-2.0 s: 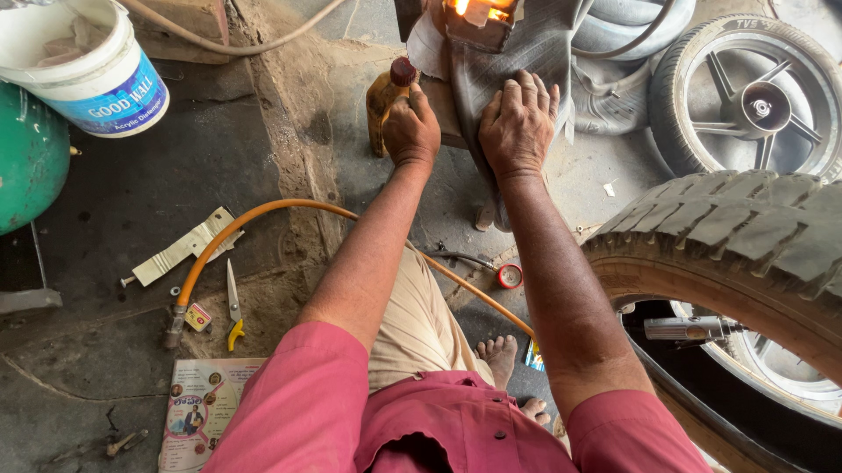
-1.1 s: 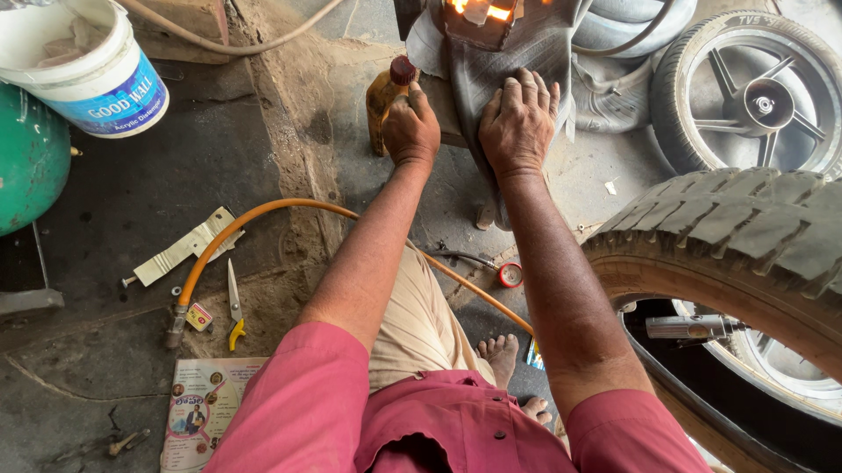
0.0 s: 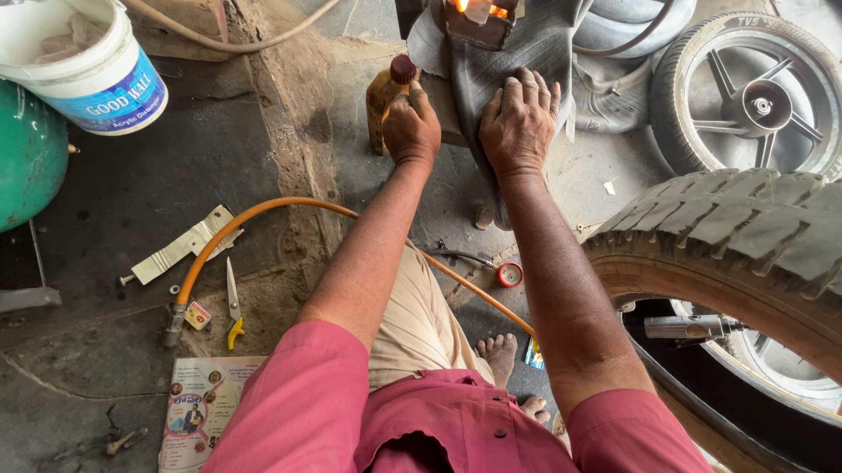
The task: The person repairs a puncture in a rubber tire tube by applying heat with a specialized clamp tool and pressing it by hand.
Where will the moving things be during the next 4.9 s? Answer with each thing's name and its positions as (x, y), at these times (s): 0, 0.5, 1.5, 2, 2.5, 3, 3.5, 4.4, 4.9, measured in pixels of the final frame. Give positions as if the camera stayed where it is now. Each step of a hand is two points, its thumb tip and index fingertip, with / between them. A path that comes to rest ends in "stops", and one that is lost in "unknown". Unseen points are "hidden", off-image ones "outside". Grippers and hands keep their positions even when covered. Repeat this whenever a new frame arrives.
left hand: (418, 83)/(423, 110) (417, 82)/(421, 109) (416, 83)/(420, 108) (416, 83)/(421, 109) (416, 83)/(420, 108) (415, 84)/(420, 108) (452, 83)/(442, 65) (470, 79)/(451, 59) (467, 76)/(450, 61)
right hand: (501, 93)/(510, 80) (502, 93)/(511, 79) (501, 91)/(511, 78) (501, 91)/(510, 79) (501, 92)/(511, 79) (501, 91)/(511, 79) (498, 93)/(508, 80) (513, 61)/(524, 47) (492, 79)/(524, 52)

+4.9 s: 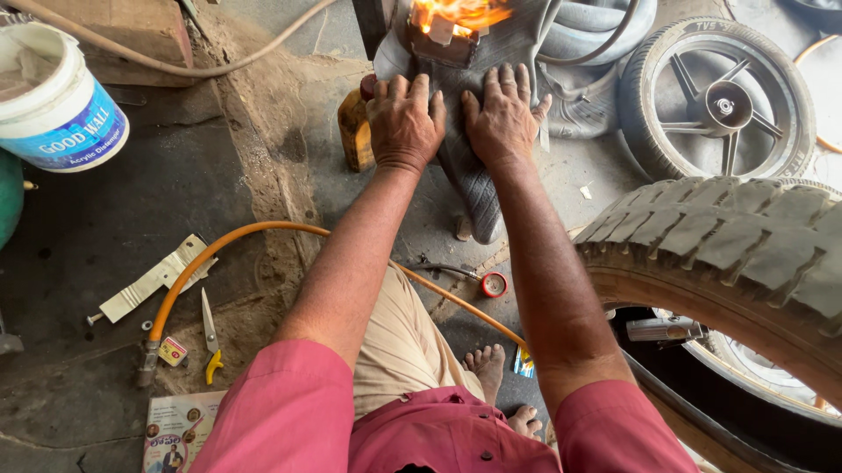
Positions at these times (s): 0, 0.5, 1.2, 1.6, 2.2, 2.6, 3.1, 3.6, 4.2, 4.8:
left hand: (439, 93)/(421, 79) (437, 96)/(420, 80) (437, 96)/(420, 78) (438, 95)/(421, 78) (434, 95)/(418, 77) (431, 96)/(415, 79) (427, 93)/(411, 79) (425, 93)/(377, 72) (426, 91)/(387, 86) (422, 88)/(385, 87)
right hand: (465, 95)/(495, 67) (478, 97)/(502, 67) (504, 78)/(550, 69) (504, 79)/(541, 80) (504, 78)/(546, 81) (488, 104)/(533, 84) (461, 121)/(494, 98) (485, 113)/(547, 108) (496, 126)/(484, 133) (488, 131)/(476, 135)

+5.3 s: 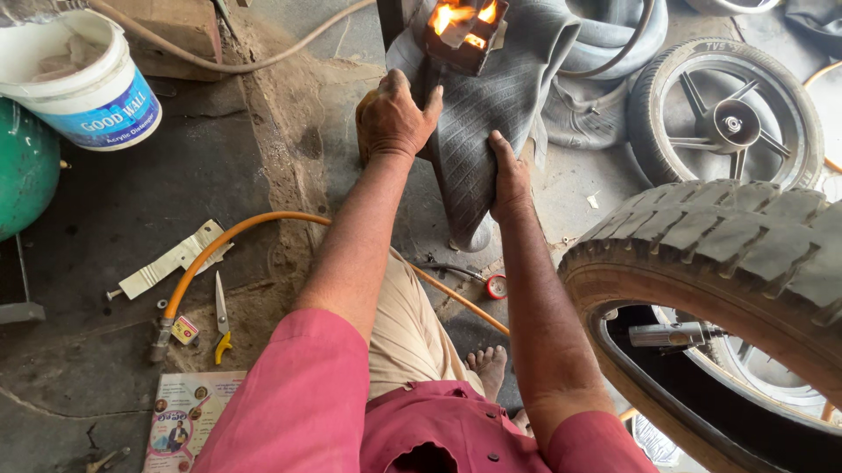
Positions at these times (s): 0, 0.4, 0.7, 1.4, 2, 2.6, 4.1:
left hand: (437, 91)/(401, 89) (437, 87)/(401, 85) (435, 91)/(399, 88) (438, 85)/(394, 70) (438, 82)/(371, 40) (439, 83)/(374, 42) (439, 86)/(377, 51)

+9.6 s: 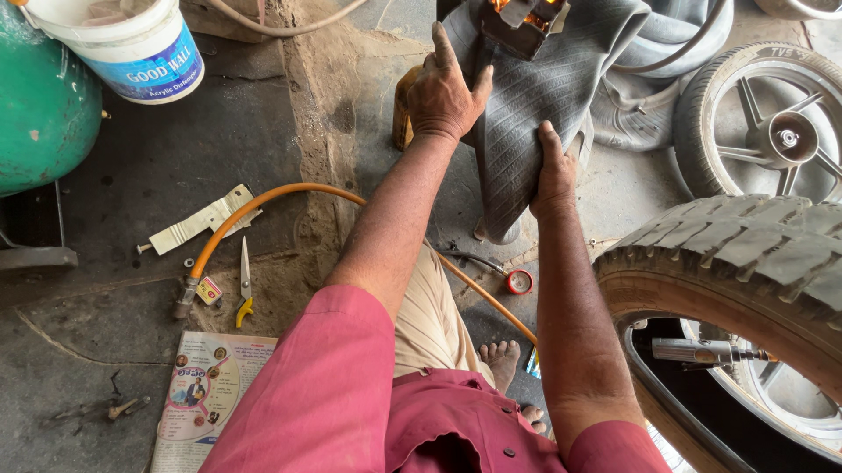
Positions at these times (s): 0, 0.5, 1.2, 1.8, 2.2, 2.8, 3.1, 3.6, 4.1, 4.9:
left hand: (487, 68)/(428, 24) (487, 68)/(428, 24) (487, 68)/(428, 24) (487, 68)/(428, 24) (490, 70)/(432, 27) (259, 14)/(246, 16) (44, 8)/outside outside (414, 86)/(402, 113) (477, 86)/(457, 112)
right hand: (548, 124)/(540, 128) (549, 125)/(542, 125) (548, 125)/(547, 124) (547, 124)/(552, 125) (516, 115)/(539, 93) (505, 113)/(521, 90) (503, 121)/(520, 99) (498, 122)/(516, 97) (497, 121)/(518, 97) (533, 123)/(546, 92)

